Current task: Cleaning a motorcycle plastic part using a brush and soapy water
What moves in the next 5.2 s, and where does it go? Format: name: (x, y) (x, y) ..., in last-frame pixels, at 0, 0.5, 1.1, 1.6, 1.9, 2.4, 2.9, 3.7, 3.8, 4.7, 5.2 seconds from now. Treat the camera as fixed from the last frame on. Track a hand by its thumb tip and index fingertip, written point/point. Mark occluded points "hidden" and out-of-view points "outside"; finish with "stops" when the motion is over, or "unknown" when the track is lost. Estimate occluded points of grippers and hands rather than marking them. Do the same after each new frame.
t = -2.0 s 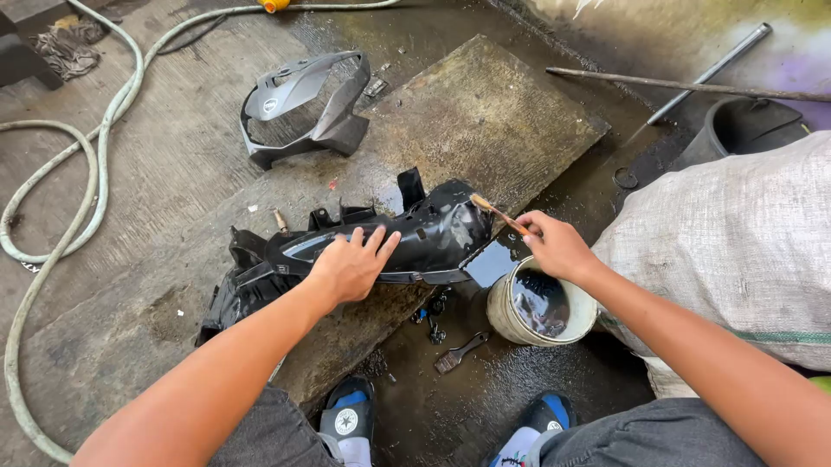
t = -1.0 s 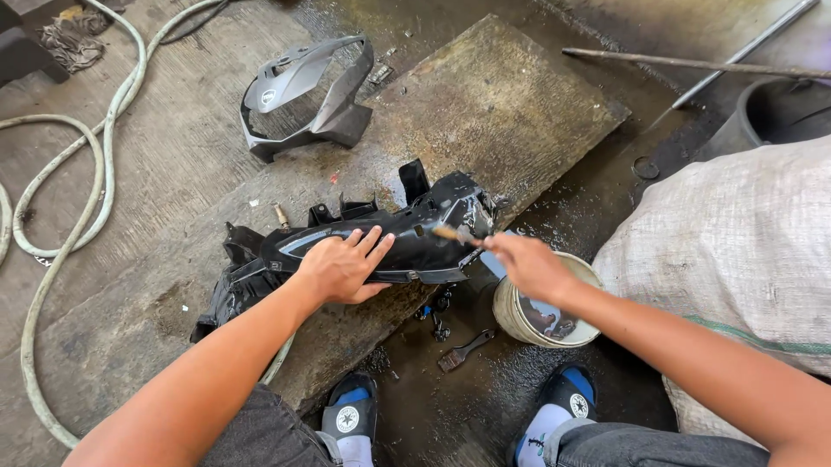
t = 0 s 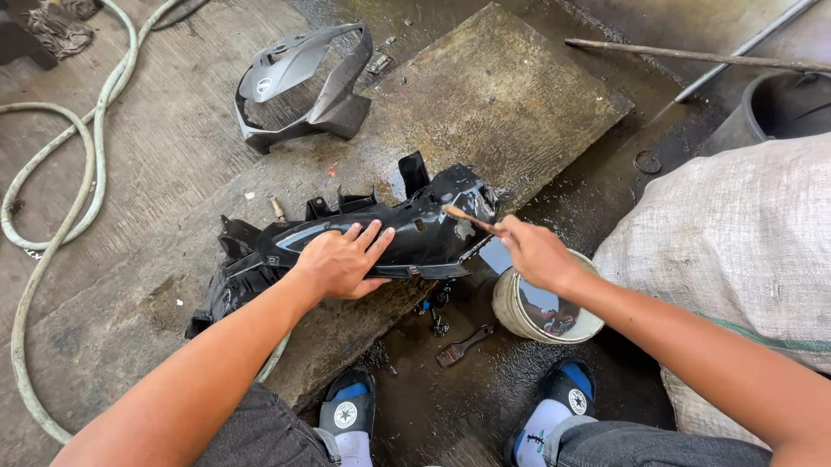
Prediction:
orange toothbrush: (475, 222) (478, 249) (484, 233) (455, 260) (472, 248) (507, 219) (497, 226) (496, 214) (504, 220) (496, 232) (478, 222)
left hand: (381, 280)/(389, 227) (377, 277)/(386, 225) (378, 276)/(385, 225) (379, 275)/(386, 224) (378, 275)/(386, 224) (371, 272)/(386, 223) stops
right hand: (507, 241)/(501, 236) (511, 263)/(501, 257) (519, 241)/(506, 238) (486, 260)/(479, 248) (504, 246)/(492, 236) (536, 235)/(530, 233) (517, 257)/(513, 255) (512, 243)/(508, 245) (523, 249)/(521, 252) (521, 251)/(515, 249) (504, 241)/(501, 245)

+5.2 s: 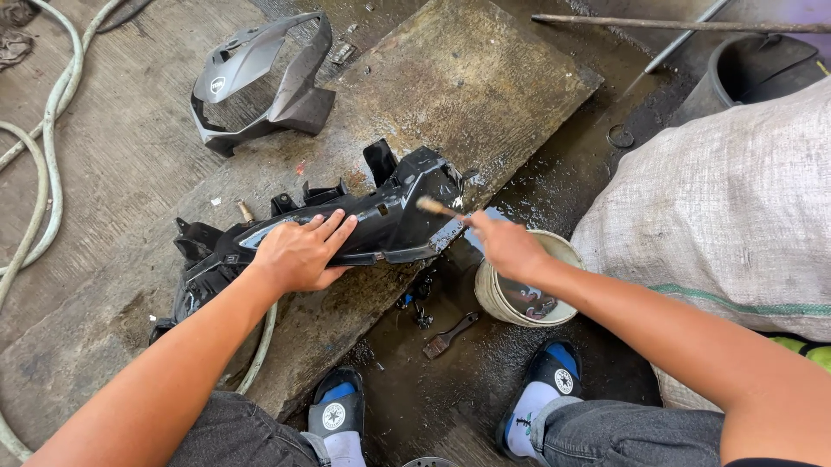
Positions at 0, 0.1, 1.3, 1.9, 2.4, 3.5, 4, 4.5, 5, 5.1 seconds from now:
orange toothbrush: (449, 213) (460, 198) (467, 195) (472, 203) (470, 197) (513, 177) (508, 172) (502, 165) (473, 169) (474, 166)
right hand: (476, 230)/(475, 234) (486, 220)/(482, 226) (479, 224)/(486, 228) (477, 231)/(476, 245) (471, 229)/(473, 245) (531, 192)/(534, 202) (545, 285)/(554, 285) (537, 179)/(528, 174) (507, 181)/(497, 172) (508, 173)/(497, 166)

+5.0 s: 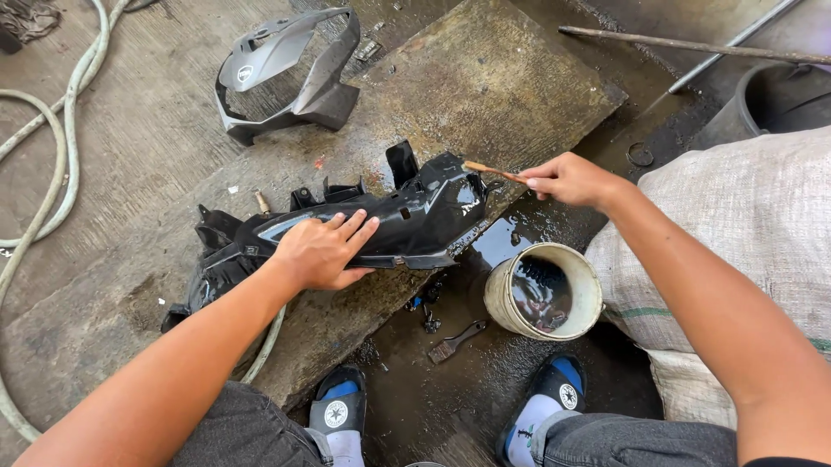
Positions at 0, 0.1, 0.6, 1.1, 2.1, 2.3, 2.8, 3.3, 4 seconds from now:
orange toothbrush: (497, 173) (499, 170) (482, 166) (499, 164) (468, 232) (483, 219) (451, 228) (458, 205) (402, 244)
right hand: (532, 187)/(521, 177) (533, 179)/(522, 170) (515, 160)/(505, 158) (528, 169)/(521, 163) (496, 224)/(492, 223) (512, 210)/(511, 209) (485, 222)/(484, 229) (491, 212)/(493, 219) (432, 240)/(440, 241)

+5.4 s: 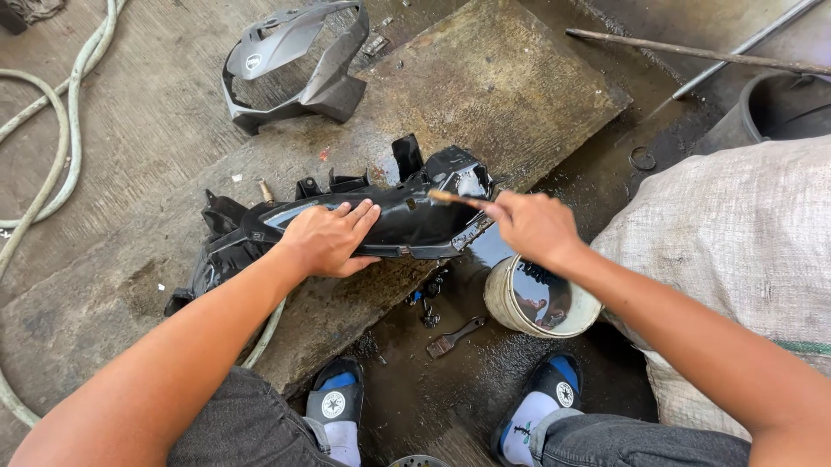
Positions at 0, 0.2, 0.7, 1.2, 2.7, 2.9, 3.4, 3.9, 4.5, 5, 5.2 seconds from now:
black plastic motorcycle fender: (343, 219) (342, 218) (341, 217) (342, 217) (340, 222) (340, 219) (343, 223) (353, 237) (329, 220) stops
orange toothbrush: (462, 200) (466, 178) (471, 160) (448, 178) (484, 229) (497, 218) (551, 253) (551, 298) (543, 290) (555, 301) (577, 260)
left hand: (371, 259)/(373, 204) (371, 259)/(374, 203) (371, 258)/(374, 204) (372, 260)/(374, 204) (371, 256)/(372, 202) (371, 256)/(373, 203) (363, 267)/(378, 214) (343, 273)/(398, 224) (353, 246)/(396, 227) (355, 222)/(372, 203) (336, 243)/(368, 202)
right hand: (491, 208)/(501, 220) (489, 186)/(509, 191) (501, 166)/(514, 180) (481, 176)/(486, 188) (516, 233)/(512, 236) (524, 224)/(520, 226) (579, 245)/(585, 252) (559, 297)/(561, 294) (554, 285)/(547, 285) (573, 296)/(565, 302) (609, 252)/(613, 254)

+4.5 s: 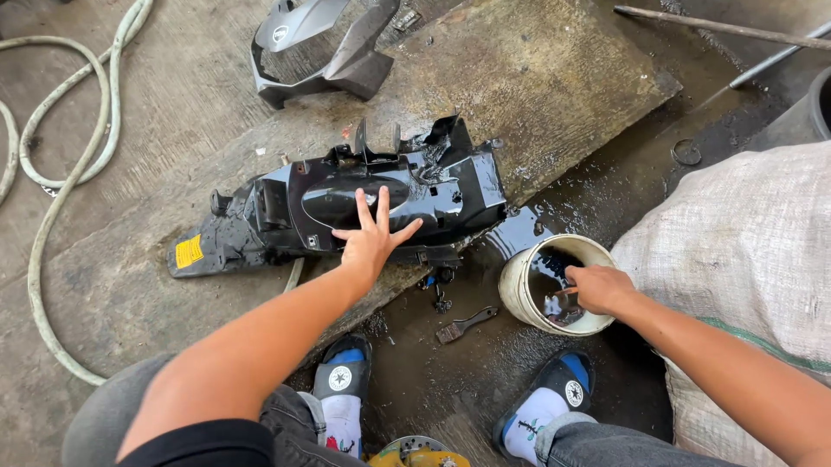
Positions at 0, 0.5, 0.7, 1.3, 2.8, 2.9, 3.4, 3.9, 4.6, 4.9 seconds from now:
orange toothbrush: (569, 291) (581, 303) (608, 262) (420, 266) (415, 260) (403, 260) (431, 256) (449, 256) (434, 270) (428, 267)
left hand: (376, 234)/(420, 217) (379, 211)/(397, 192) (359, 230)/(393, 191) (346, 217)/(374, 182) (348, 230)/(370, 182) (348, 229)/(371, 182) (349, 231)/(371, 183) (348, 230)/(370, 182) (345, 223)/(372, 181) (343, 216)/(372, 182)
right hand: (582, 287)/(574, 286) (601, 300)/(592, 305) (645, 256)/(649, 259) (441, 282)/(442, 281) (439, 268)/(438, 263) (427, 268)/(426, 263) (456, 262)/(455, 262) (472, 262)/(471, 268) (455, 280)/(457, 286) (447, 285)/(450, 288)

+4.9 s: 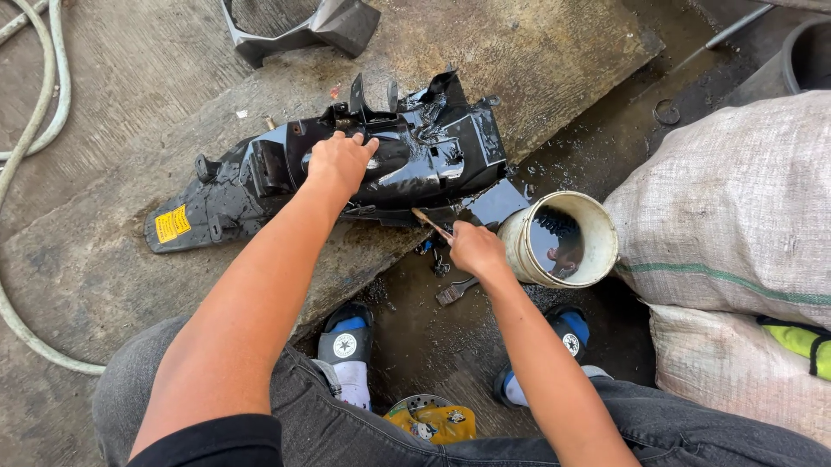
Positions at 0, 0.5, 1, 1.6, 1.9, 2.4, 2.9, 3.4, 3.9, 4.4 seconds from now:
orange toothbrush: (435, 226) (450, 231) (459, 232) (460, 223) (446, 223) (444, 225) (452, 229) (461, 229) (461, 219) (455, 226)
right hand: (455, 242)/(456, 246) (470, 250)/(470, 257) (469, 250)/(472, 253) (459, 243)/(456, 255) (441, 234)/(433, 244) (439, 231)/(433, 240) (444, 241)/(438, 251) (455, 240)/(450, 250) (455, 234)/(449, 242) (453, 243)/(446, 253)

